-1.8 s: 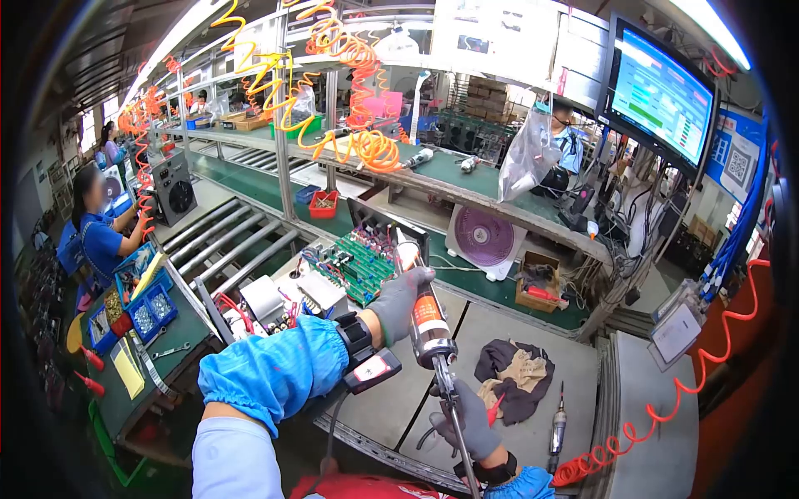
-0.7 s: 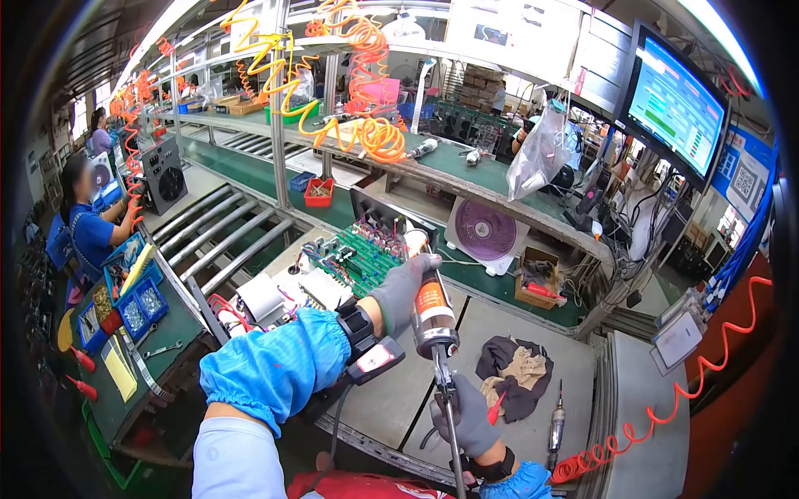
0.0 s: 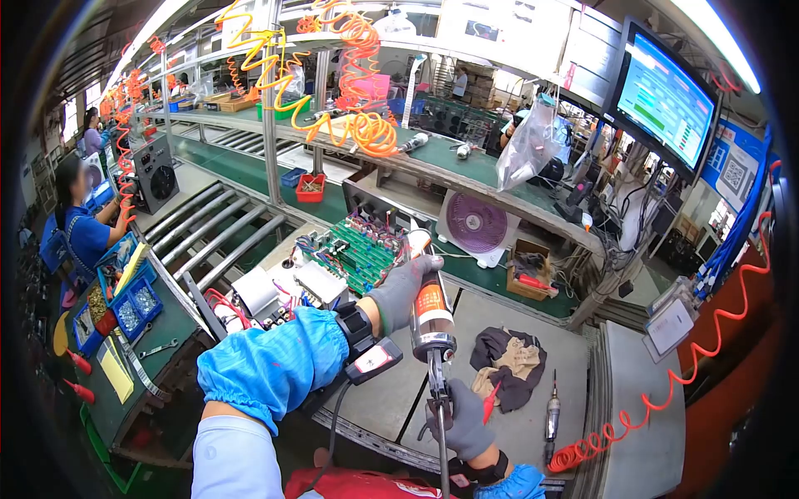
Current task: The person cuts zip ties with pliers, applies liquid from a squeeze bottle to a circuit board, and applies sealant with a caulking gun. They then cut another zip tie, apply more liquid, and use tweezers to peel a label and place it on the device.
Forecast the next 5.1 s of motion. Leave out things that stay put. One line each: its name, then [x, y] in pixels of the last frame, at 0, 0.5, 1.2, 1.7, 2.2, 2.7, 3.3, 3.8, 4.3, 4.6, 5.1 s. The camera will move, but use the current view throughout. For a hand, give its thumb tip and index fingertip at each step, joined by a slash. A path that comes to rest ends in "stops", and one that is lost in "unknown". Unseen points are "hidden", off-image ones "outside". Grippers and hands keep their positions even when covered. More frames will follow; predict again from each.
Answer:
caulking gun with sealant cartridge: [432, 328] [438, 341] [437, 344] [439, 344] [436, 343] [438, 344] [437, 332] [435, 320] [433, 325] [437, 334] [441, 344]
left hand: [439, 260]/[433, 270] [448, 270]/[444, 283] [449, 279]/[443, 284] [450, 280]/[440, 282] [449, 282]/[440, 282] [450, 285]/[441, 290] [434, 275]/[430, 283] [428, 265]/[422, 273] [430, 267]/[426, 277] [436, 275]/[430, 282] [443, 284]/[437, 292]
right hand: [429, 404]/[441, 395] [429, 416]/[442, 407] [417, 418]/[436, 409] [420, 418]/[436, 408] [420, 413]/[434, 405] [429, 414]/[443, 405] [435, 398]/[443, 384] [435, 389]/[443, 380] [432, 393]/[441, 384] [430, 403]/[443, 399] [429, 412]/[443, 411]

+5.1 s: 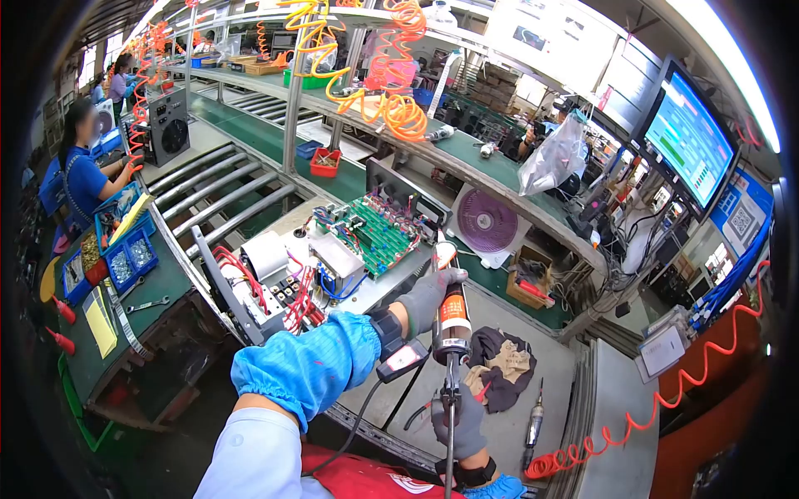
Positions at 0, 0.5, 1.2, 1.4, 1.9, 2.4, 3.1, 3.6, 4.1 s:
caulking gun with sealant cartridge: [452, 334] [451, 337] [451, 340] [450, 339] [447, 338] [466, 346] [562, 413] [511, 411] [491, 401]
open metal device chassis with circuit board: [328, 258] [328, 258] [328, 258] [328, 258] [328, 258] [328, 258] [328, 258] [328, 258] [305, 280]
left hand: [462, 276]/[454, 282] [462, 281]/[454, 289] [464, 279]/[454, 286] [461, 280]/[453, 288] [457, 281]/[451, 291] [464, 286]/[461, 297] [556, 402]/[549, 407] [431, 407]/[423, 395] [215, 226]/[222, 233]
right hand: [431, 402]/[445, 402] [433, 402]/[444, 402] [429, 406]/[442, 401] [428, 404]/[440, 403] [429, 402]/[436, 395] [458, 424]/[480, 393] [560, 460]/[549, 468] [511, 456]/[499, 463] [404, 420]/[418, 400]

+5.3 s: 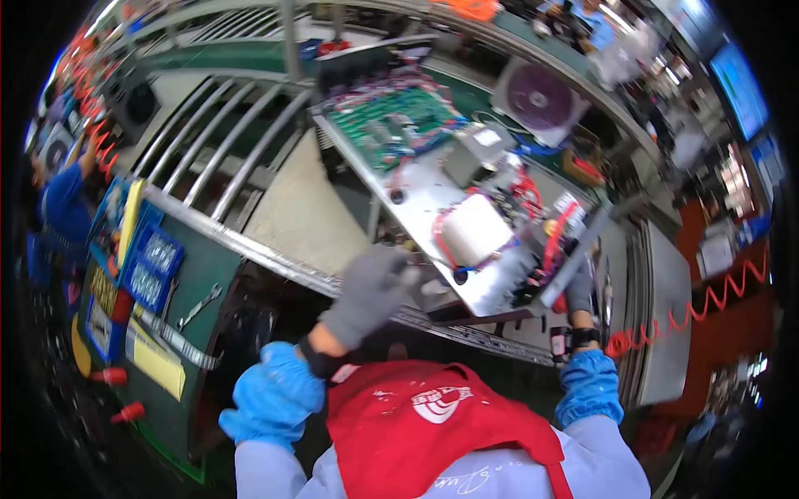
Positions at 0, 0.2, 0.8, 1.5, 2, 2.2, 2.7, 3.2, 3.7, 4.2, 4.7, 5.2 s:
open metal device chassis with circuit board: [456, 181] [481, 183] [484, 175] [468, 182] stops
orange and black cutting pliers: [533, 302] [533, 302] [488, 299] [419, 293] [422, 280] [423, 279] [417, 304] [527, 336] [530, 321] stops
red squeeze bottle: [568, 295] [568, 295] [568, 295] [568, 295] [568, 295] [568, 295] [568, 295] [568, 295] [568, 288] [507, 359] [470, 308] [480, 295]
left hand: [422, 280]/[418, 264] [451, 318]/[444, 287] [540, 302]/[541, 280] [404, 255]/[404, 261] [400, 252]/[400, 259] [399, 252]/[400, 258] [366, 263]/[364, 268] [231, 208]/[233, 205] [352, 328]/[349, 321] [345, 290]/[342, 280] [333, 254]/[335, 253] [350, 270]/[349, 259]
right hand: [568, 264]/[578, 255] [533, 313]/[554, 311] [526, 314]/[532, 312] [418, 320]/[422, 294] [422, 301]/[428, 279] [424, 300]/[428, 278] [421, 319]/[424, 304] [514, 345]/[529, 347] [559, 294]/[564, 299] [507, 377]/[517, 364] [454, 325]/[485, 318] [467, 310]/[490, 297]

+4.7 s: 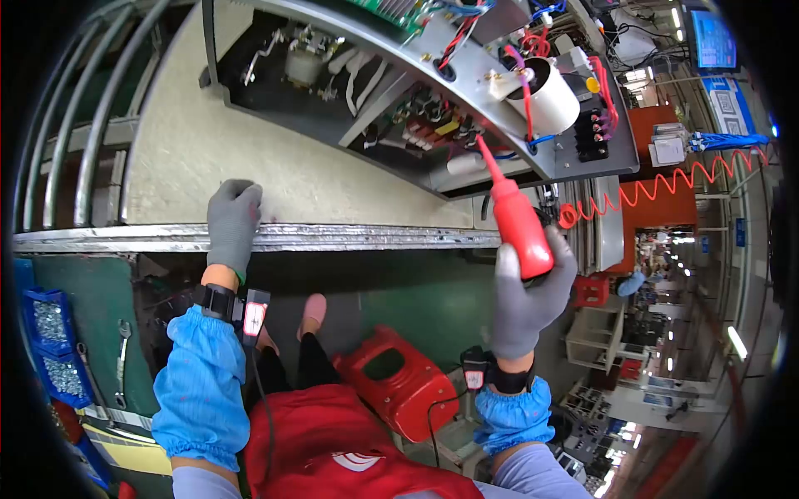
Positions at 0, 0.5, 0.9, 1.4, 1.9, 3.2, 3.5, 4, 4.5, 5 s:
red squeeze bottle: [518, 222] [513, 201] [512, 197] [518, 196] [514, 200] [501, 183] [503, 184] [497, 185] [478, 164] [484, 165]
left hand: [254, 191]/[254, 188] [283, 205]/[277, 189] stops
right hand: [508, 251]/[549, 234] [510, 224]/[546, 205] [508, 217]/[543, 198] [516, 217]/[550, 200] [513, 223]/[545, 206] [502, 206]/[536, 184] [503, 208]/[538, 188] [497, 211]/[537, 190] [478, 187]/[516, 162] [487, 190]/[519, 163]

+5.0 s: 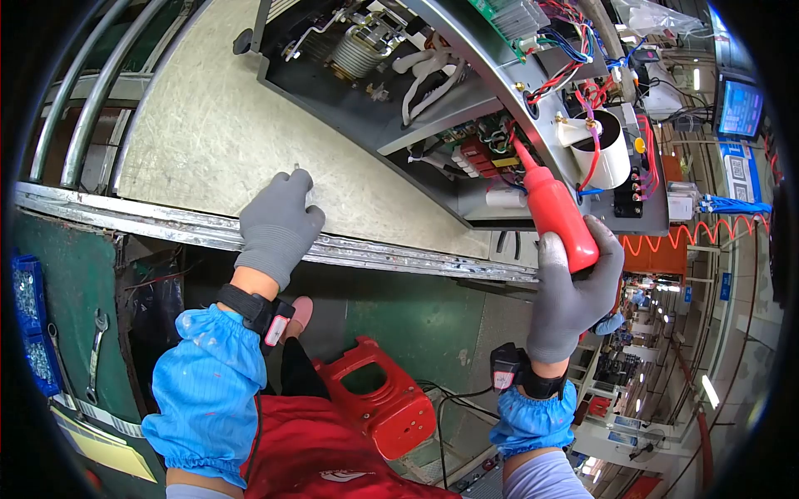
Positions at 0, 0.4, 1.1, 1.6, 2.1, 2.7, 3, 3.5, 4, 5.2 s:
red squeeze bottle: [558, 216] [557, 220] [558, 220] [569, 230] [455, 199] [406, 147] [398, 158] [377, 69] [351, 92] [422, 292]
left hand: [307, 208]/[301, 190] [306, 208]/[302, 189] [307, 209]/[301, 190] [308, 208]/[302, 189] [254, 185]/[245, 174] stops
right hand: [553, 240]/[586, 219] [551, 242]/[588, 221] [553, 240]/[588, 223] [567, 257]/[597, 236] [447, 223]/[488, 196] [396, 165]/[423, 135] [392, 173]/[418, 140] [359, 84]/[390, 47] [341, 110]/[362, 69] [424, 317]/[459, 290]

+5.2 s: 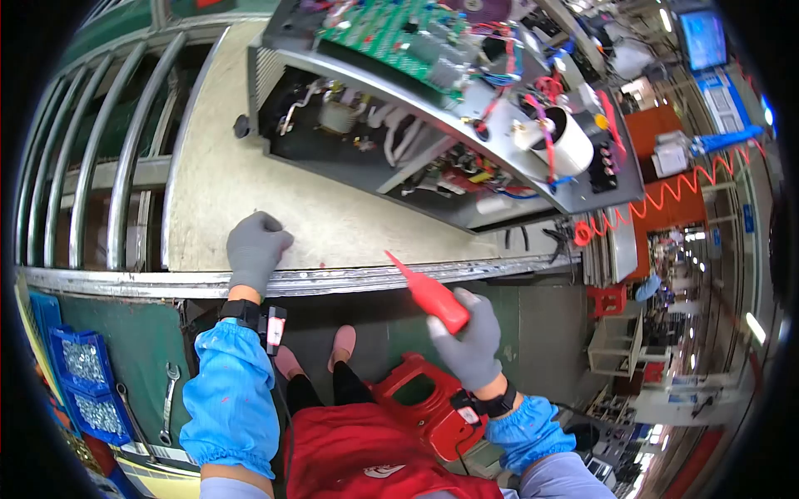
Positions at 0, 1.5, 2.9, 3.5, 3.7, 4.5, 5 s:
open metal device chassis with circuit board: [456, 119] [412, 87] [433, 87] [412, 89] stops
red squeeze bottle: [434, 298] hidden [542, 202] stops
left hand: [286, 238]/[278, 235] [434, 219]/[414, 211] [317, 205]/[314, 199] [271, 490]/[261, 483] outside/[202, 497] [220, 496]/[208, 486] [212, 483]/[195, 472]
right hand: [438, 318]/[461, 291] [582, 115]/[563, 110] [586, 158]/[564, 143] [584, 167]/[568, 143] [530, 220]/[515, 203] [217, 494]/[211, 478] [197, 473]/[197, 463]

